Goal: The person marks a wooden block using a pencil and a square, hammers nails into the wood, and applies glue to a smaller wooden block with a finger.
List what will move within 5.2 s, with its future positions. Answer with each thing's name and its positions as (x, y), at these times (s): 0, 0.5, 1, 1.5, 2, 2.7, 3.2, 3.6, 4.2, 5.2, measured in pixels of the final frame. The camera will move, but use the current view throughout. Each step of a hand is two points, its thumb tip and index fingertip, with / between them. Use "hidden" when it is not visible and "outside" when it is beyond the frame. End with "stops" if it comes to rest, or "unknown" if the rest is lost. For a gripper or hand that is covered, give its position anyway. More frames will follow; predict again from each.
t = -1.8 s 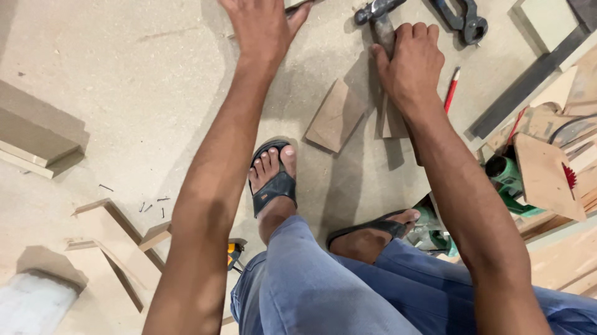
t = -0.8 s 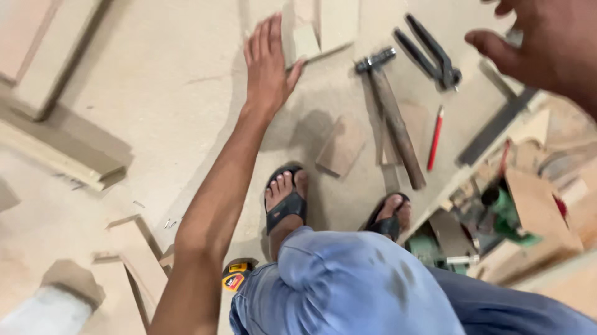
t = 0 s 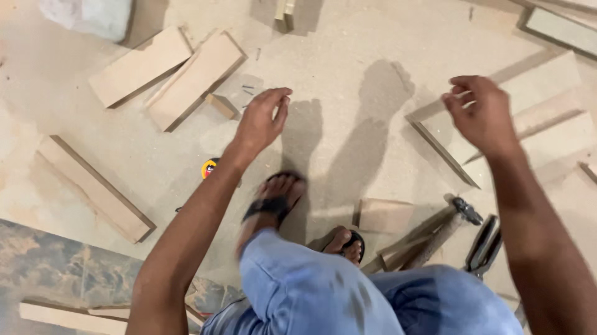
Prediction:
ball-peen hammer with wooden handle: (438, 238) (438, 238) (438, 238) (438, 238) (438, 238) (438, 238) (438, 238) (454, 233) (580, 236) (496, 208)
small metal nail: hidden hidden hidden hidden hidden (257, 26) (294, 17) (490, 139) (480, 141) (479, 145)
left hand: (286, 103)/(289, 92) (245, 41)/(248, 38) (257, 40)/(254, 38) (253, 56)/(250, 56) (253, 98)/(258, 93) (253, 39)/(256, 28) (279, 17)/(289, 12) (487, 142)/(489, 135) (475, 140)/(479, 139) (475, 148)/(481, 142)
right hand: (447, 97)/(454, 83) (336, 69)/(337, 61) (352, 91)/(353, 84) (361, 113)/(363, 107) (363, 118)/(364, 112) (337, 77)/(339, 72) (424, 161)/(436, 155) (434, 234)/(457, 238) (550, 243)/(556, 232) (472, 223)/(480, 224)

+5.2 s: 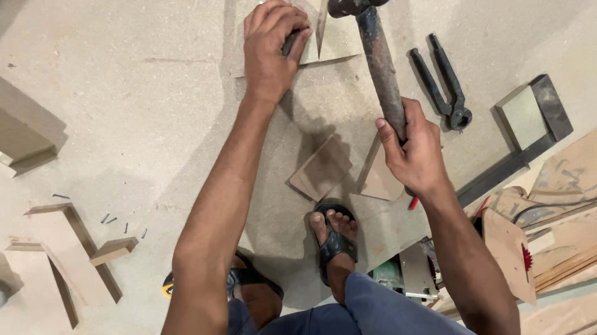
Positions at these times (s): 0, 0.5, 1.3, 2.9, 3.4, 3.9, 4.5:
ball-peen hammer with wooden handle: (384, 79) (367, 78) (356, 58) (376, 75) (384, 75) (373, 107) (373, 113)
small metal nail: hidden hidden hidden hidden outside (277, 54) (287, 51)
left hand: (311, 33)/(307, 24) (309, 34)/(304, 26) (269, 39)/outside unknown
right hand: (380, 118)/(391, 105) (372, 123)/(387, 100) (360, 102)/(367, 89) (359, 112)/(366, 107) (366, 108)/(370, 104) (361, 134)/(361, 130) (360, 141)/(361, 138)

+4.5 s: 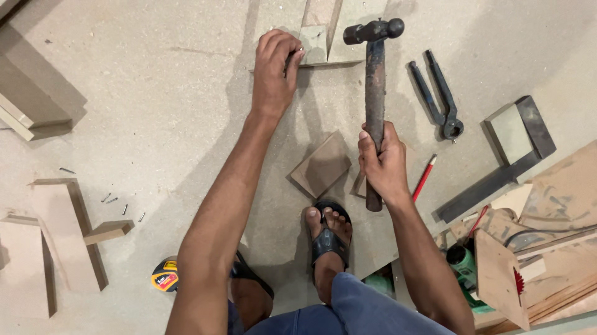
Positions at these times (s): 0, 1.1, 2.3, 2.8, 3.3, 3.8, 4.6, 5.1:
ball-peen hammer with wooden handle: (375, 107) (363, 97) (425, 87) (419, 88) (413, 87) (383, 121) stops
small pale tapered wooden block: (314, 45) (314, 45) (317, 49) (318, 51) (315, 46) (83, 124) outside (26, 186)
left hand: (303, 53)/(299, 45) (274, 61)/(287, 19) (312, 71)/(312, 19) (310, 68)/(309, 25) (306, 71)/(309, 14) (113, 138)/(81, 119) (12, 177)/outside (42, 189)/(24, 168)
right hand: (362, 133)/(363, 131) (354, 135)/(365, 125) (409, 114)/(429, 103) (399, 119)/(433, 95) (379, 116)/(419, 89) (273, 94)/(249, 46) outside (39, 63)/(63, 26)

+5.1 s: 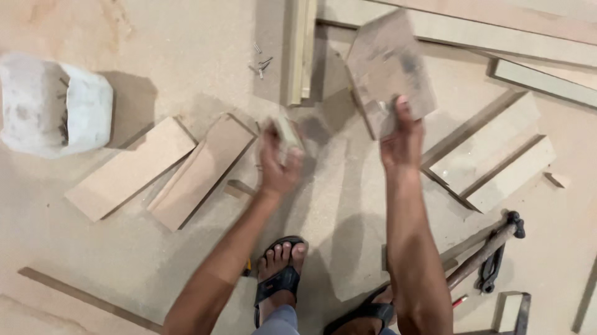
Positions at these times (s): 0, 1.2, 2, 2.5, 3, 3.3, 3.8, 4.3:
small pale tapered wooden block: (287, 137) (328, 134) (527, 323) (516, 303) (197, 151) (313, 162) (324, 148) (352, 146)
stained brown flat board: (390, 73) (487, 96) hidden hidden (435, 102) stops
left hand: (299, 149)/(283, 120) (337, 147)/(318, 114) outside/(526, 302) (514, 325)/(506, 279) (231, 142)/(200, 131) (319, 176)/(297, 141) (327, 168)/(316, 125) (347, 170)/(345, 121)
right hand: (400, 98)/(408, 84) (482, 122)/(475, 108) unknown

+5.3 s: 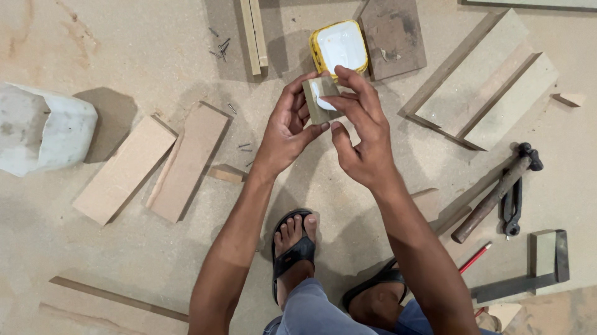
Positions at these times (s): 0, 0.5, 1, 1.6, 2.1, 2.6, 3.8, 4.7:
small pale tapered wooden block: (322, 99) (322, 95) (325, 112) (316, 95) (317, 96) (313, 96) (388, 104) (404, 105)
left hand: (330, 129)/(314, 73) (324, 126)/(311, 72) (317, 139)/(317, 88) (314, 127)/(305, 71) (315, 127)/(305, 72) (313, 126)/(304, 73) (381, 127)/(385, 81) (408, 117)/(397, 89)
right hand: (340, 127)/(324, 100) (352, 126)/(336, 101) (351, 118)/(332, 92) (350, 135)/(331, 101) (351, 133)/(334, 103) (337, 147)/(316, 108) (412, 169)/(414, 133) (424, 152)/(459, 127)

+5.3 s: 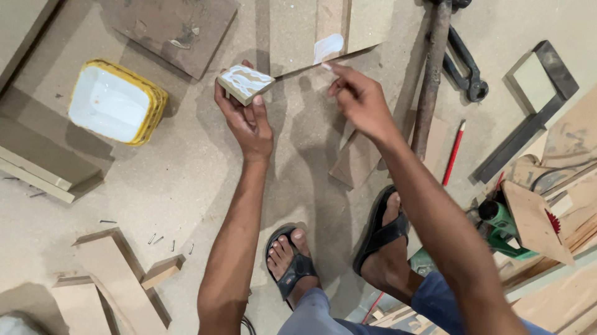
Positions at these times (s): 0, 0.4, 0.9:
small pale tapered wooden block: (245, 83) (267, 92) (259, 115)
left hand: (260, 98)/(223, 74) (265, 116)/(252, 80) (241, 135)/(262, 105)
right hand: (342, 96)/(325, 66) (327, 125)/(315, 68) (324, 135)/(279, 94)

